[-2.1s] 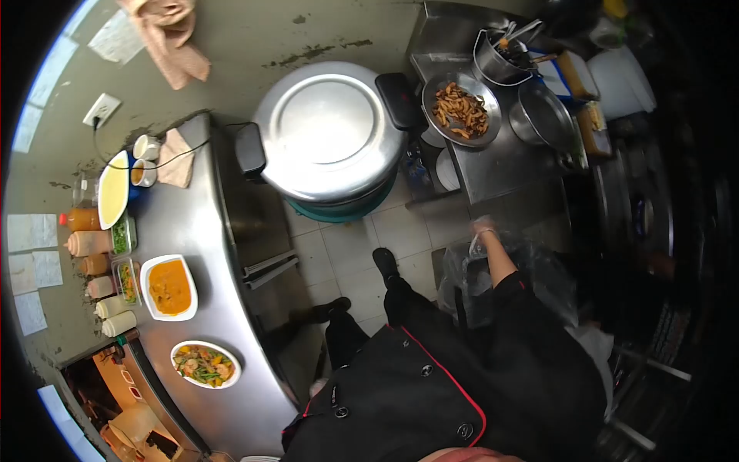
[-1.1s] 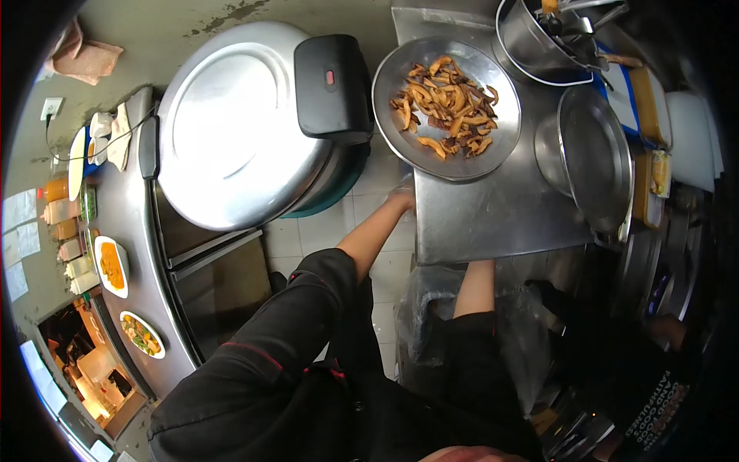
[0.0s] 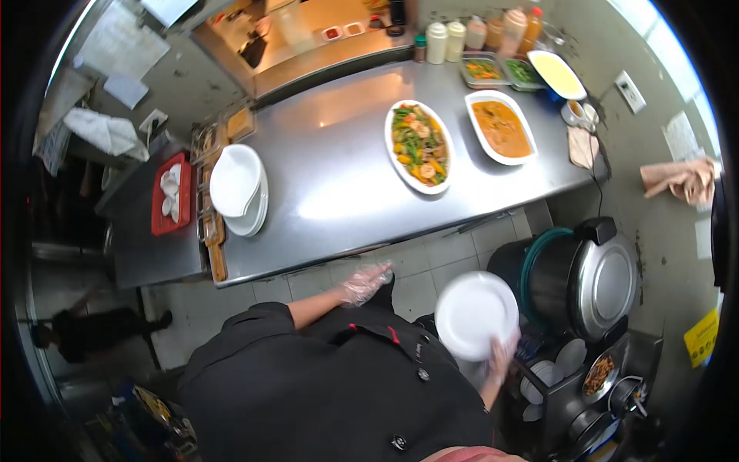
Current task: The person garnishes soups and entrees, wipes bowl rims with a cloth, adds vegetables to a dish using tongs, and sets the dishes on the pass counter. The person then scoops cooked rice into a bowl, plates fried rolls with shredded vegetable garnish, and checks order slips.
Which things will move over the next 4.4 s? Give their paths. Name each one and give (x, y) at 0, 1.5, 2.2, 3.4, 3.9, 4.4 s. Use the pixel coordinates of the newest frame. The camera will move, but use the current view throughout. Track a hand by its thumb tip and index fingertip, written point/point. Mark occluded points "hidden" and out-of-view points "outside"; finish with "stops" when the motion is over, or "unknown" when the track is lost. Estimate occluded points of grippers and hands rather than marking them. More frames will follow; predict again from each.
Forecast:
left hand: (384, 282)/(390, 266) (289, 447)/(286, 446) outside outside outside outside
right hand: (490, 338)/(510, 325) (254, 443)/(253, 439) outside outside outside outside

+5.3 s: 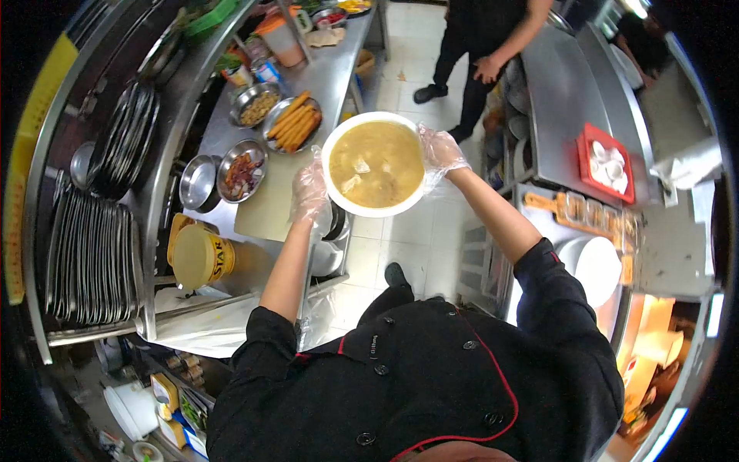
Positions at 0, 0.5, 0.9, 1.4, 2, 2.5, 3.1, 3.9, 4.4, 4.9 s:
white bowl of soup: (375, 164) (483, 223) (535, 284) (562, 344) (572, 365) (569, 364) stops
left hand: (320, 155)/(327, 171) (425, 194)/(428, 196) (497, 237)/(491, 237) (556, 298)/(548, 299) (580, 330)/(572, 330) (577, 330)/(570, 330) (574, 336)/(565, 335) (509, 291)/(510, 290) (405, 271)/(393, 275) (439, 249)/(426, 253)
right hand: (421, 131)/(421, 135) (530, 206)/(522, 214) (574, 283)/(563, 287) (584, 358)/(574, 354) (583, 383)/(574, 380) (581, 383)/(573, 380) (584, 380)/(576, 379) (622, 368)/(622, 364) (628, 267)/(630, 262) (634, 267)/(633, 267)

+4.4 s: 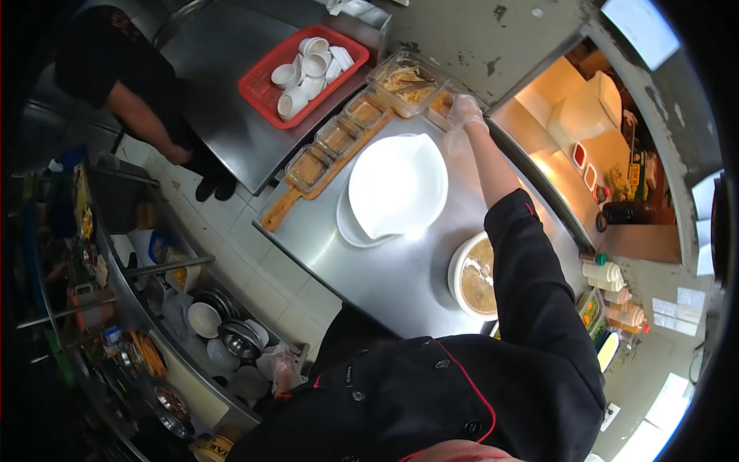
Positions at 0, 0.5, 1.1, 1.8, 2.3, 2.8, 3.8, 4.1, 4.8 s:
pinch of golden fried garnish: hidden hidden (535, 195) (522, 266) (520, 280) hidden hidden hidden hidden
left hand: (289, 350)/(290, 357) (281, 321)/(282, 329) (270, 293)/(274, 302) (289, 279)/(290, 289) (294, 284)/(294, 296) (294, 281)/(295, 292) (310, 306)/(311, 314) (333, 347)/(331, 358) (350, 359)/(345, 369)
right hand: (449, 108)/(448, 99) (458, 96)/(458, 96) (542, 195)/(536, 183) (520, 263)/(521, 258) (517, 281)/(519, 275) (523, 278)/(525, 272) (597, 336)/(596, 327) (601, 334)/(604, 331) (601, 335)/(601, 333)

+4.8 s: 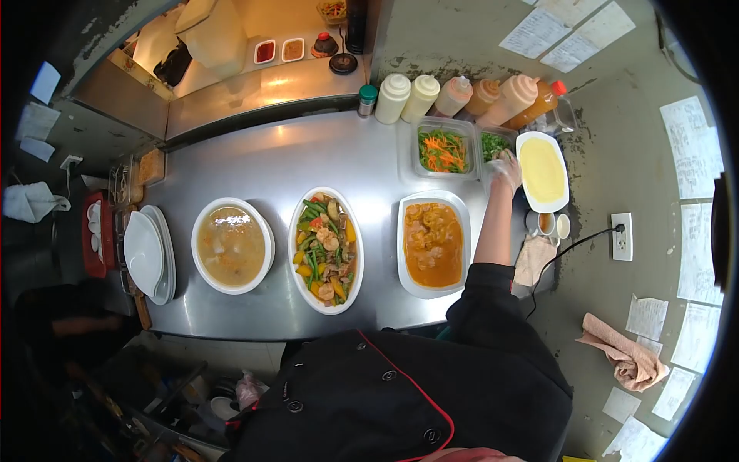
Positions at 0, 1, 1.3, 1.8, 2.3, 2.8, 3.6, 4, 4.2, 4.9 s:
peach cloth towel: (625, 353) (625, 353) (625, 353) (625, 353) (625, 353) (625, 353) (576, 448) (448, 458) (409, 444) (261, 372)
pinch of chopped green onions: hidden (235, 243) (212, 244) (227, 248) stops
left hand: (246, 375)/(255, 385) (253, 384)/(263, 389) (271, 390)/(281, 394) (264, 392)/(271, 393) (234, 370)/(242, 373) (277, 358)/(282, 365) outside outside outside (265, 426)/(276, 398)
right hand: (504, 153)/(506, 150) (227, 250)/(223, 244) (208, 248)/(206, 244) (215, 238)/(217, 231) (204, 256)/(198, 241) (480, 398)/(510, 393) outside outside outside (253, 422)/(265, 393)

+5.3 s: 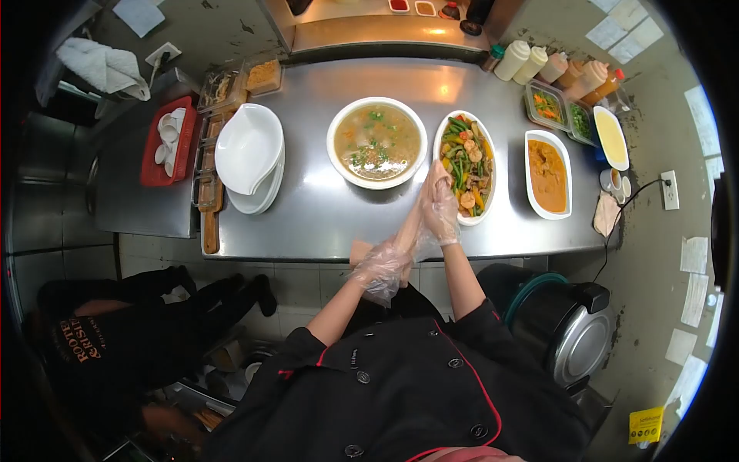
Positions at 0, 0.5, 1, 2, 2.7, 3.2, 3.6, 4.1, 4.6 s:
peach cloth towel: (408, 225) (417, 212) (360, 234) (307, 152) (307, 158) (320, 119) (359, 94) (400, 93) (414, 67)
left hand: (406, 258)/(401, 241) (420, 237)/(421, 213) (350, 270)/(358, 244) (310, 182)/(303, 168) (318, 161)/(313, 160) (324, 128)/(322, 122) (348, 106)/(355, 98) (385, 90)/(398, 85) (380, 68)/(395, 64)
right hand: (428, 196)/(438, 172) (430, 168)/(425, 148) (372, 215)/(382, 193) (302, 107)/(306, 99) (316, 138)/(320, 135) (344, 101)/(344, 103) (394, 97)/(390, 95) (422, 126)/(426, 128) (445, 89)/(447, 93)

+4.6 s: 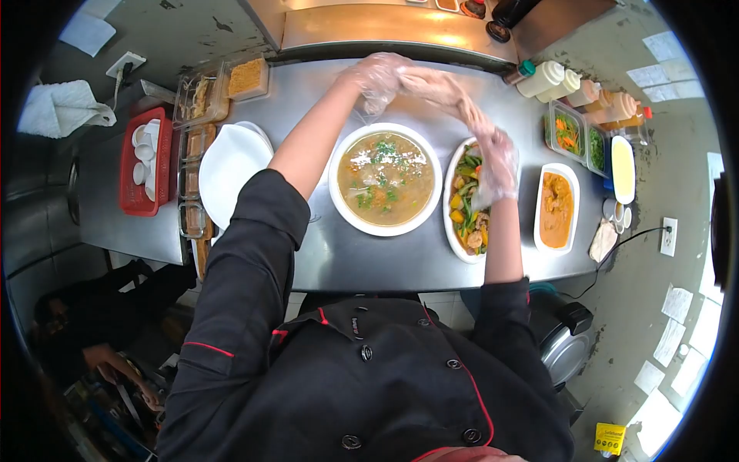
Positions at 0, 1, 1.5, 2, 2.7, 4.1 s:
peach cloth towel: (436, 90) (319, 153) (312, 175) (309, 215) (370, 312) (636, 368)
left hand: (394, 88)/(413, 82) (309, 170)/(312, 157) (312, 196)/(309, 180) (318, 233)/(314, 220) (365, 330)/(377, 319) (652, 370)/(651, 364)
right hand: (473, 129)/(472, 129) (350, 134)/(350, 128) (329, 163)/(326, 156) (329, 209)/(322, 211) (412, 342)/(415, 334) (648, 363)/(651, 358)

